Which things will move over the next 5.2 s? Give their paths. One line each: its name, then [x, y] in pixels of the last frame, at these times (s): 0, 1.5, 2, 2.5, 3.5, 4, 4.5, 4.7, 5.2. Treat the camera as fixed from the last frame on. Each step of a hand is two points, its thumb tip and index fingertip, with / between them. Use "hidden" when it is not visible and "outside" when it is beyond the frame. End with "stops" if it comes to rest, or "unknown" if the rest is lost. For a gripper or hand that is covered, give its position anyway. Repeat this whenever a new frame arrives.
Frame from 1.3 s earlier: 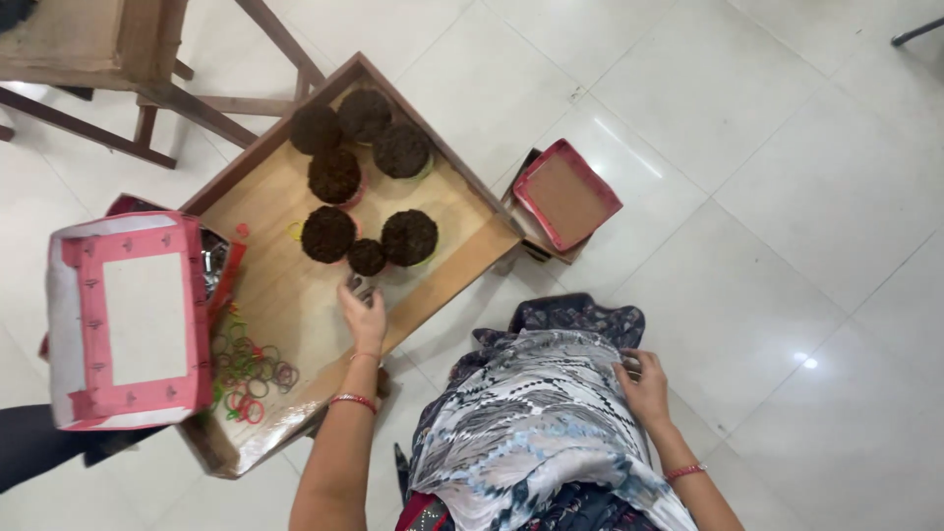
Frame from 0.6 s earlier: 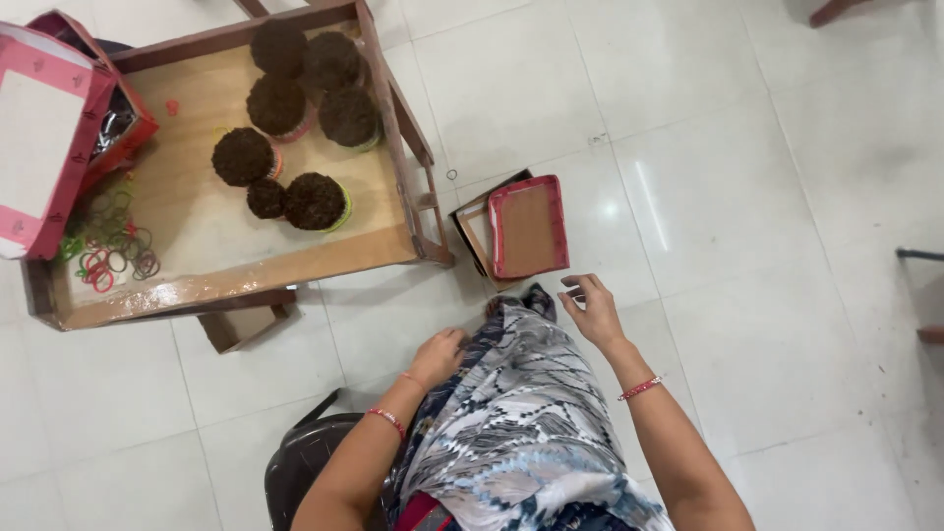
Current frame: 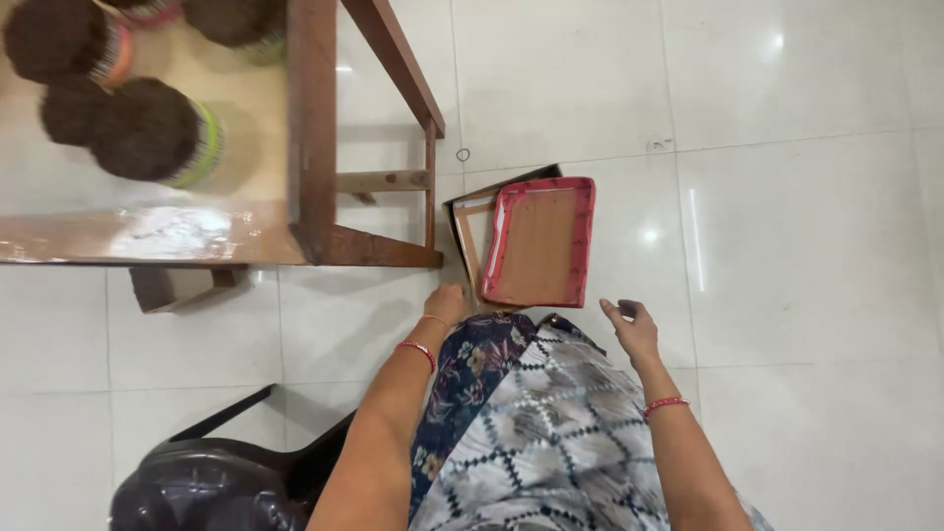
shallow red-rimmed cardboard lid: [538, 242] [619, 291] [645, 311] [689, 373] hidden hidden hidden hidden hidden
green-edged cardboard lid: [469, 236] [583, 220] [629, 277] [631, 273] [525, 101] [525, 101] [525, 101] hidden hidden
red taped box with white patch: hidden [469, 250] [581, 277] [645, 351] [512, 157] [512, 157] [512, 157] [512, 157] hidden
plain brown cardboard box: hidden [439, 220] [439, 220] [486, 226] [600, 227] [666, 137] [733, 47] [649, 1] [522, 24]
round stick bundle with pink band: [143, 9] [143, 9] [143, 9] [143, 9] [143, 9] [143, 9] [143, 9] [143, 9] outside
left hand: [465, 294]/[462, 290] [414, 258]/[412, 255] [481, 261]/[477, 250] [450, 267]/[458, 264] [548, 325]/[563, 313] [491, 201]/[491, 186] [385, 71]/[345, 41] [304, 37]/[252, 9] [331, 2]/outside
right hand: [600, 303]/[618, 304] [614, 345]/[628, 334] [600, 369]/[621, 355] [641, 423]/[639, 408] [630, 298]/[642, 274] unknown

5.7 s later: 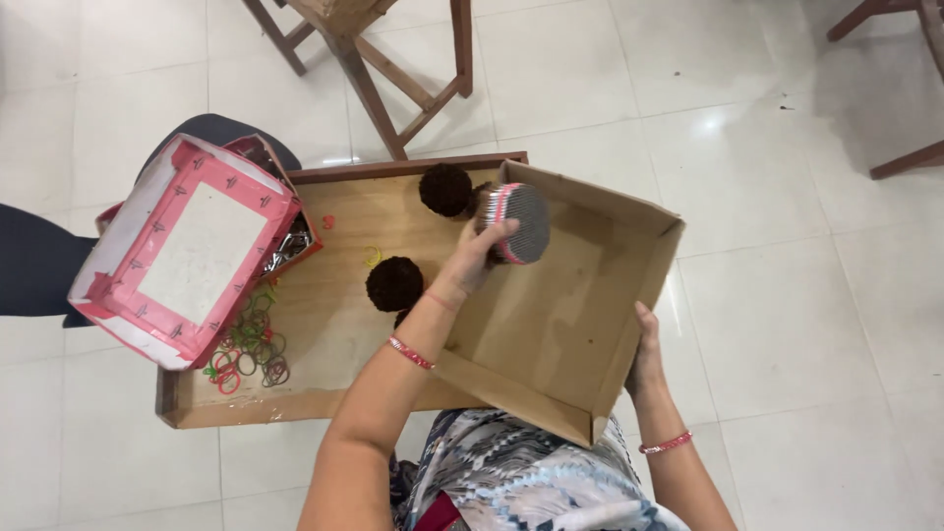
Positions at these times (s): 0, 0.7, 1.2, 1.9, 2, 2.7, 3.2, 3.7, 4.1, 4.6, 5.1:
plain brown cardboard box: [558, 302] [636, 346] [599, 312] [623, 341] [630, 344] [594, 322] [675, 326] [650, 326] [621, 313] [608, 288] [588, 290]
round stick bundle with pink band: [512, 223] [653, 263] stops
round stick bundle with yellow-orange band: [445, 189] [468, 200] [455, 204] [600, 230] stops
round stick bundle with pink-yellow band: [511, 203] [511, 203] [511, 203] [511, 203] [511, 203] [612, 305] [633, 319] stops
round stick bundle with lime band: [515, 260] [515, 260] [515, 260] [515, 260] [515, 260] [515, 260] [523, 259] [496, 242] [583, 305] [552, 275] [552, 275]
round stick bundle with orange band: [394, 283] [394, 283] [394, 283] [394, 283] [394, 283] [394, 283] [394, 283] [394, 283] [394, 283] [409, 263] [483, 270]
left hand: [509, 223]/[515, 206] [478, 220]/[464, 169] [451, 209]/[445, 192] [537, 183]/[531, 162] [524, 225]/[501, 172] [606, 297]/[610, 286] [516, 271]/[523, 220] [485, 241]/[494, 229] [596, 301]/[584, 270] [443, 280]/[400, 236] [474, 278]/[475, 241]
right hand: [644, 306]/[614, 298] [730, 373]/[699, 354] [690, 330]/[659, 321] [710, 371]/[685, 359] [718, 381]/[695, 361] [682, 338]/[647, 332] [765, 378]/[742, 345] [738, 366]/[713, 344] [710, 344]/[689, 323] [685, 326]/[669, 303] [663, 318]/[647, 308]

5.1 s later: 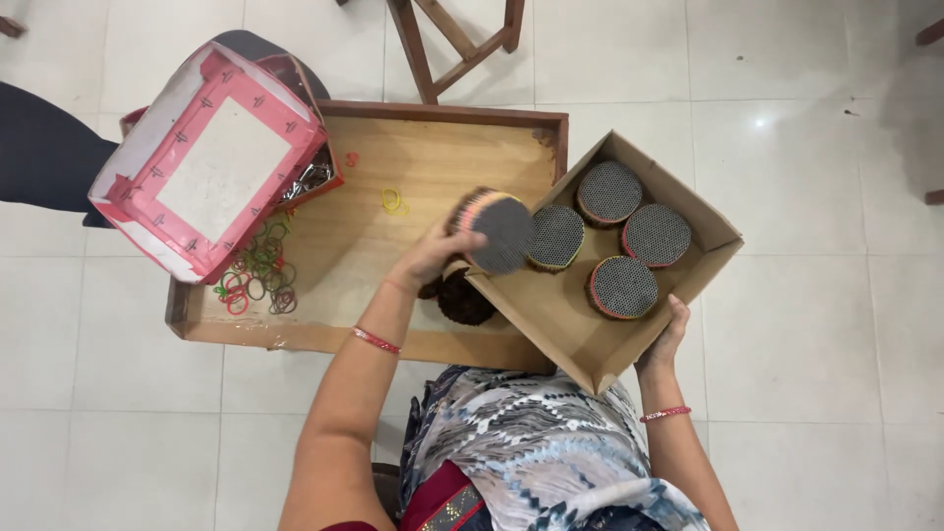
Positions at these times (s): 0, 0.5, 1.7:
plain brown cardboard box: [602, 261] [622, 260] [640, 268]
round stick bundle with orange band: [491, 232] [611, 341] [624, 356]
round stick bundle with lime band: [466, 296] [466, 296] [544, 306]
left hand: [482, 239]/[488, 199] [613, 326]/[605, 302] [550, 312]/[561, 272]
right hand: [676, 299]/[660, 286] [698, 300]/[674, 279] [712, 301]/[685, 281]

